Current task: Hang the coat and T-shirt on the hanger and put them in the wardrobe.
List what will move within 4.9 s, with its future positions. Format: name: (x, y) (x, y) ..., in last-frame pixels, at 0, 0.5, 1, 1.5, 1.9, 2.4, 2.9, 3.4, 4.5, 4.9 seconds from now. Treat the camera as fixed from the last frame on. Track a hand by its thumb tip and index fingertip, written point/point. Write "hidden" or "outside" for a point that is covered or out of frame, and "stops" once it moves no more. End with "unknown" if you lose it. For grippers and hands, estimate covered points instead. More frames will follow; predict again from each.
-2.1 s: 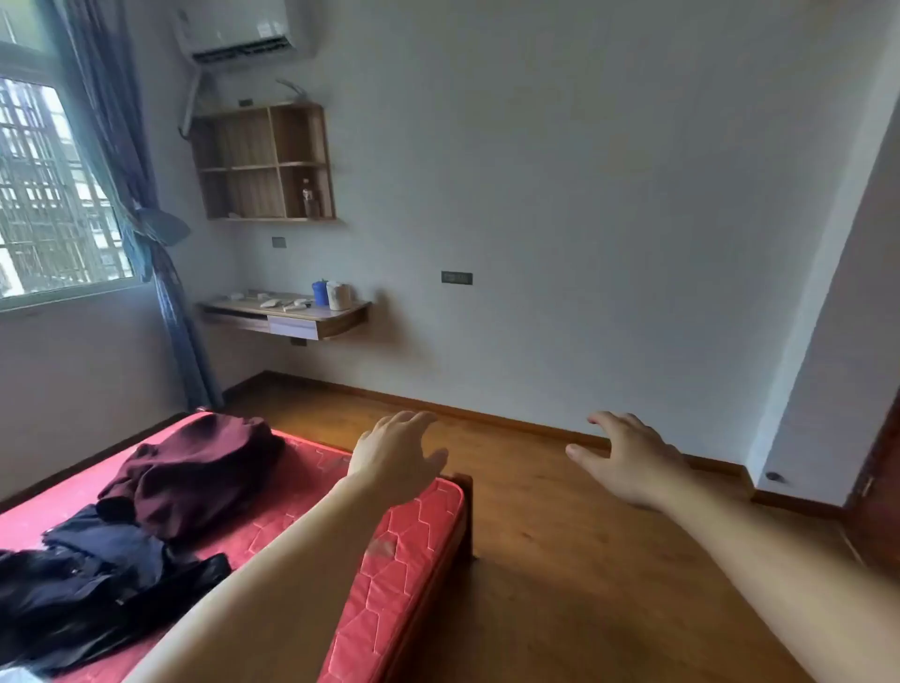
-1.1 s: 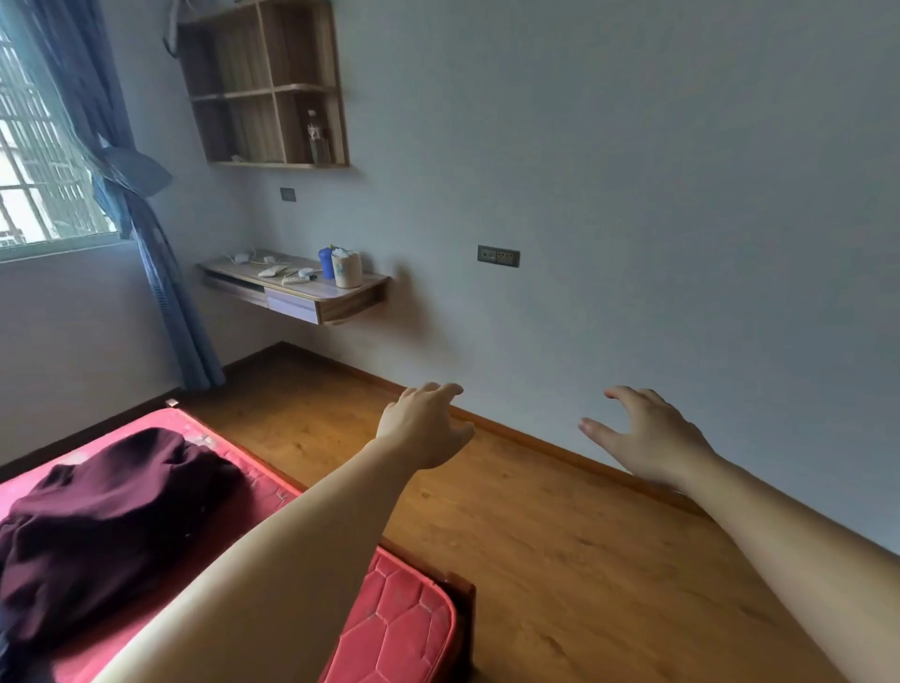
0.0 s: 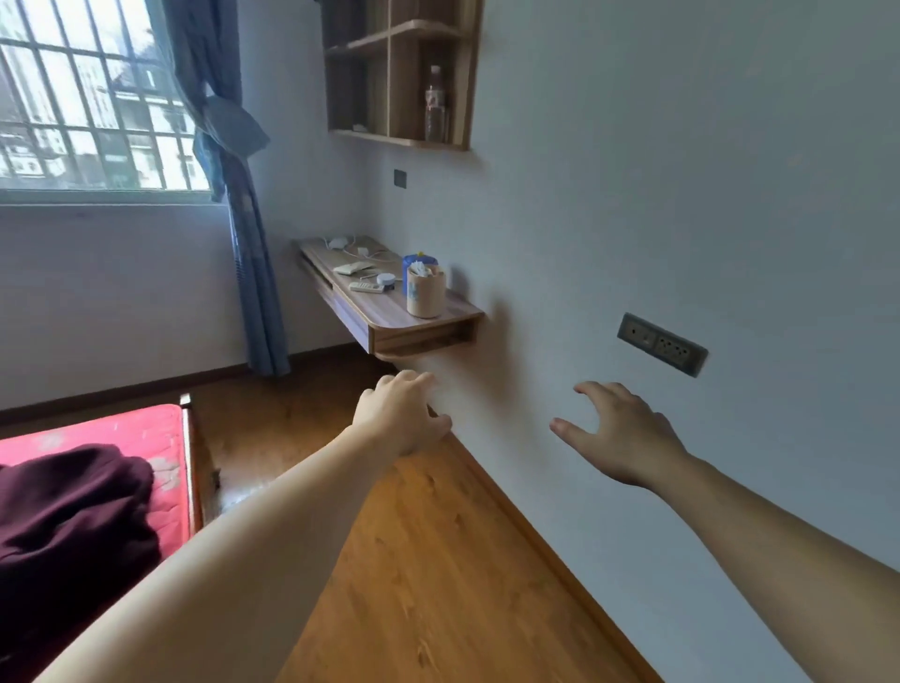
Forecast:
maroon coat with black lining: (70, 535) (70, 535) (70, 535) (70, 535) (70, 535) (25, 569) (11, 539) outside outside outside
left hand: (450, 413)/(437, 376) (306, 372)/(281, 348) (83, 369)/(44, 359) outside outside outside outside outside outside outside
right hand: (552, 416)/(576, 384) (378, 353)/(384, 331) (167, 326)/(174, 307) outside outside (39, 521)/(35, 487) outside outside outside outside

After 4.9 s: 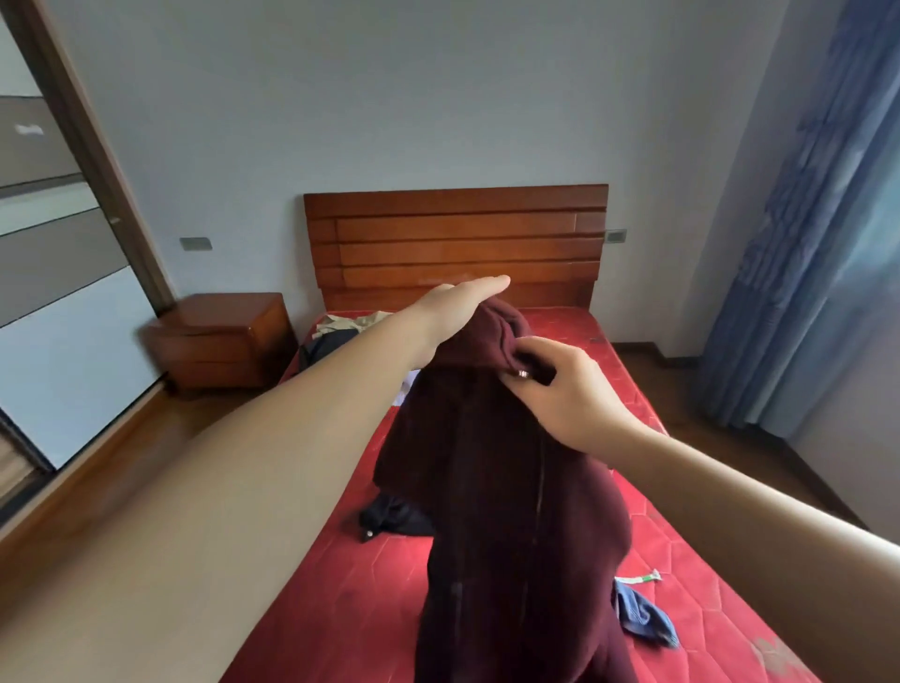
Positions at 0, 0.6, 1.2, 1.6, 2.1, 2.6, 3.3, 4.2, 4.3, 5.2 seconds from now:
maroon coat with black lining: (513, 507) (527, 452) (411, 454) (412, 488) (441, 472) (375, 495) outside hidden hidden outside
left hand: (515, 276)/(493, 302) (430, 349)/(424, 334) (384, 202)/(402, 239) (349, 239)/(369, 280) (326, 290)/(330, 287) (288, 408)/(305, 334) unknown
right hand: (501, 365)/(494, 358) (533, 214)/(527, 244) (471, 367)/(470, 327) (420, 433)/(414, 424) (446, 338)/(433, 323) (372, 321)/(381, 297) (74, 512)/(153, 362) unknown

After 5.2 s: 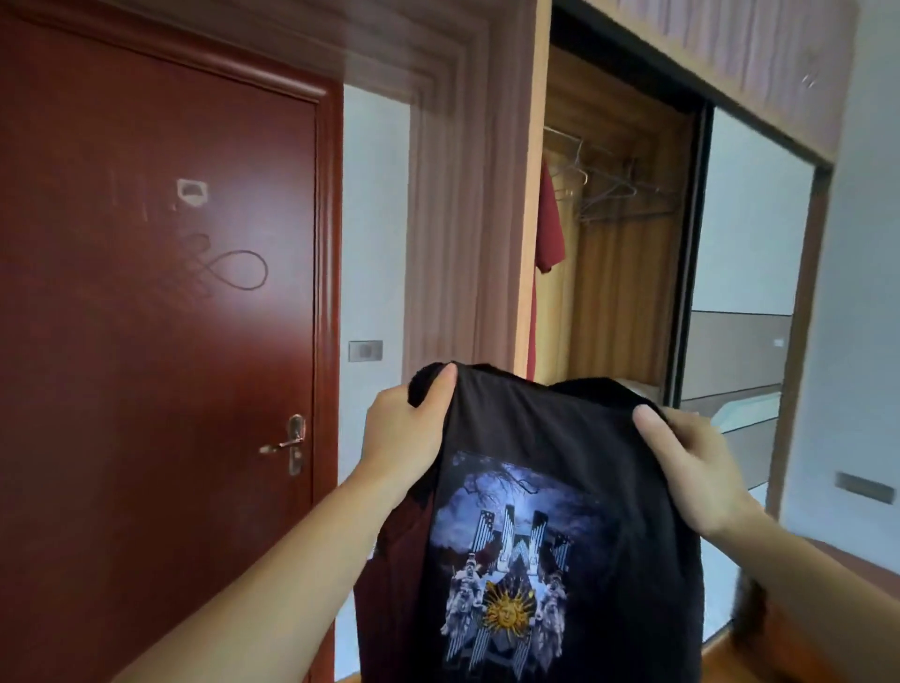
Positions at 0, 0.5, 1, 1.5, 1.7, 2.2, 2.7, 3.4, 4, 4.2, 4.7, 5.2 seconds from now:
maroon coat with black lining: (541, 535) (600, 422) (654, 364) (628, 319) (617, 308) (601, 286) (567, 264) (540, 267) (544, 293) (555, 305) (626, 365) (655, 406)
pink wire hanger: (567, 176) (567, 176) (567, 176) (567, 176) (567, 176) (567, 176) (561, 178) (552, 162) (549, 250) (569, 277) (617, 324) (663, 388)
left hand: (446, 364)/(421, 420) (553, 335)/(557, 352) (628, 303)/(625, 314) (627, 284)/(611, 282) (624, 286)/(598, 269) (611, 271)/(592, 254) (564, 237)/(559, 229) (537, 247)/(529, 234) (545, 260)/(538, 244) (558, 269)/(550, 252) (624, 322)/(609, 294) (622, 341)/(618, 330)
right hand: (630, 410)/(626, 449) (640, 354)/(647, 377) (676, 312)/(676, 328) (637, 268)/(639, 281) (621, 260)/(621, 270) (603, 234)/(600, 240) (591, 173)/(587, 191) (578, 176)/(570, 180) (552, 225)/(558, 229) (569, 238)/(561, 249) (621, 296)/(623, 293) (646, 352)/(645, 348)

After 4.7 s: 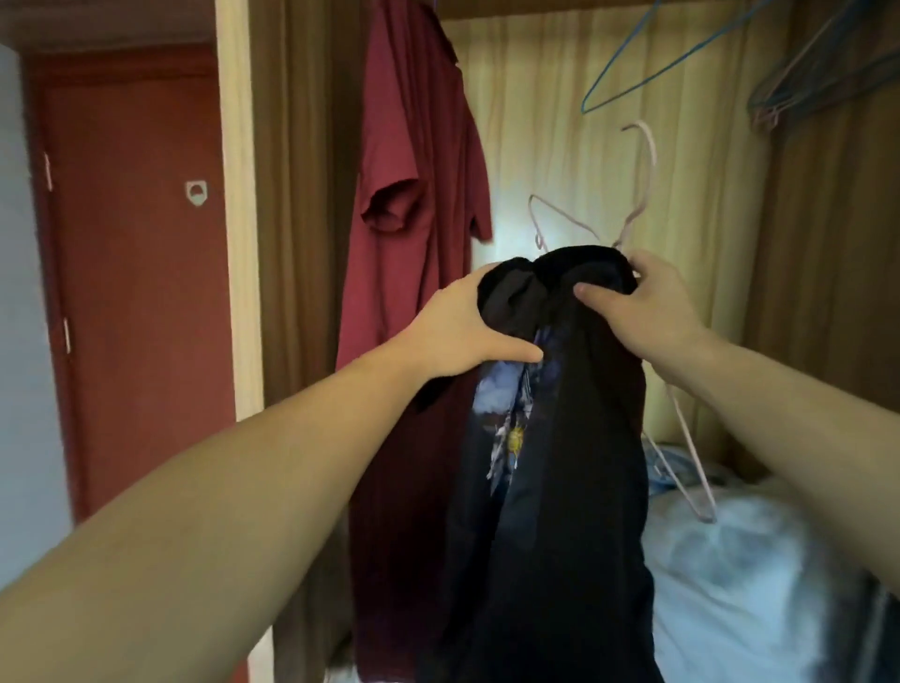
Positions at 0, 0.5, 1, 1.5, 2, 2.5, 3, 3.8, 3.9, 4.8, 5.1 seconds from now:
maroon coat with black lining: (548, 479) (476, 657) outside outside outside outside outside outside outside outside outside
pink wire hanger: (647, 359) (669, 581) (608, 633) outside outside outside outside outside outside outside outside
left hand: (539, 356)/(524, 278) (425, 410)/(425, 378) (384, 582)/(381, 497) outside (514, 592)/(529, 581) (500, 569)/(483, 562) (503, 595)/(490, 580) (437, 531)/(413, 521) (449, 534)/(427, 532) outside/(496, 595) outside/(493, 642)
right hand: (575, 284)/(593, 275) (488, 460)/(554, 445) (438, 519)/(448, 526) (481, 598)/(487, 579) outside (746, 665)/outside outside outside outside outside outside

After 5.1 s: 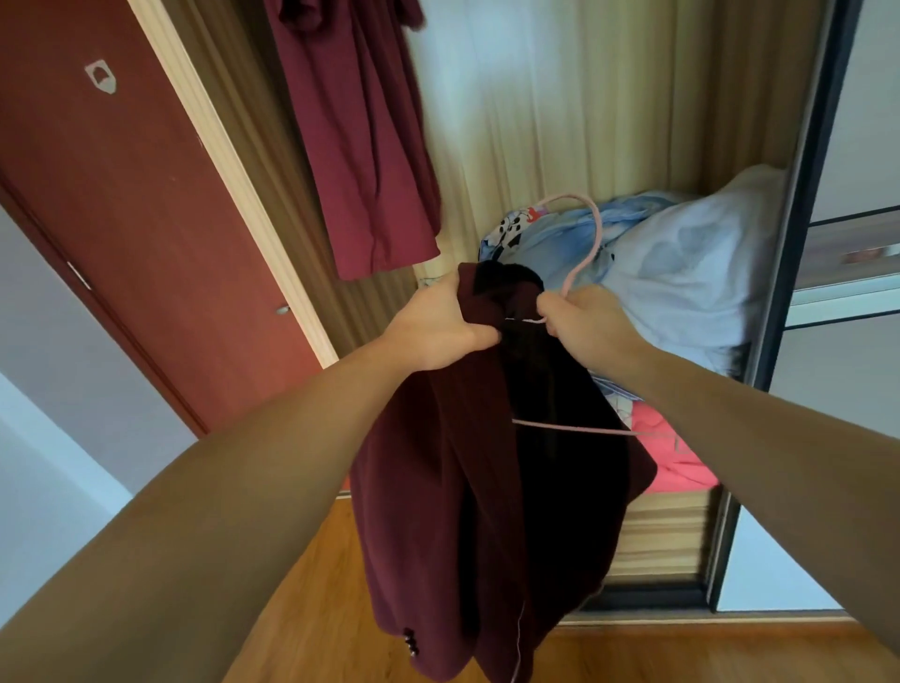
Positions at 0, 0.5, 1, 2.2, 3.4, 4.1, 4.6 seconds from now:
maroon coat with black lining: (492, 465) (448, 437) (386, 446) (390, 441) (399, 432) (452, 436) (462, 427)
pink wire hanger: (562, 380) (532, 292) (372, 304) (350, 332) (410, 336) (429, 344) (463, 322)
left hand: (501, 336)/(486, 295) (452, 280)/(423, 255) (285, 308)/(263, 257) (267, 335)/(238, 298) (326, 315)/(312, 275) (287, 314)/(291, 305) (335, 277)/(326, 272)
right hand: (540, 301)/(561, 329) (507, 392)/(531, 371) (490, 328)/(495, 332) (516, 288)/(510, 276) (360, 279)/(407, 272) (388, 280)/(443, 291) (429, 244)/(467, 270)

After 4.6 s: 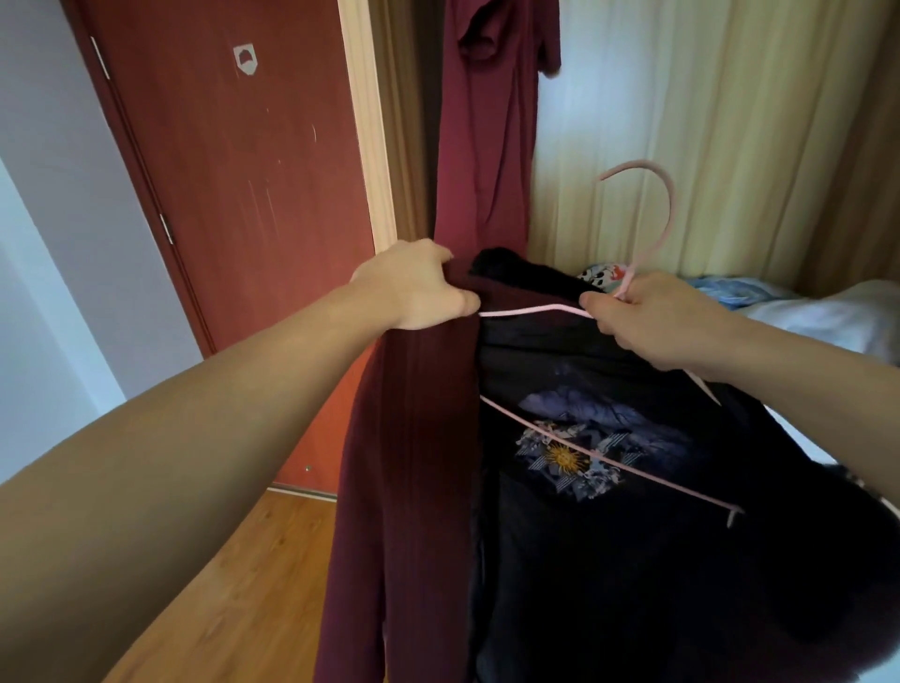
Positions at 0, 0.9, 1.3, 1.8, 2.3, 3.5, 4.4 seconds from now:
maroon coat with black lining: (577, 493) (612, 511) (627, 491) (640, 464) (624, 488) (728, 496) outside
pink wire hanger: (598, 380) (595, 380) (613, 345) (662, 343) (658, 358) (706, 262) outside
left hand: (475, 303)/(458, 294) (562, 386)/(561, 361) (565, 365)/(573, 328) (486, 257)/(481, 232) (466, 261)/(470, 240) (731, 248)/(748, 272) outside
right hand: (580, 292)/(617, 328) (551, 281)/(571, 306) (575, 250)/(598, 276) (645, 235)/(656, 275) (641, 251)/(651, 282) (751, 145)/(763, 237) outside

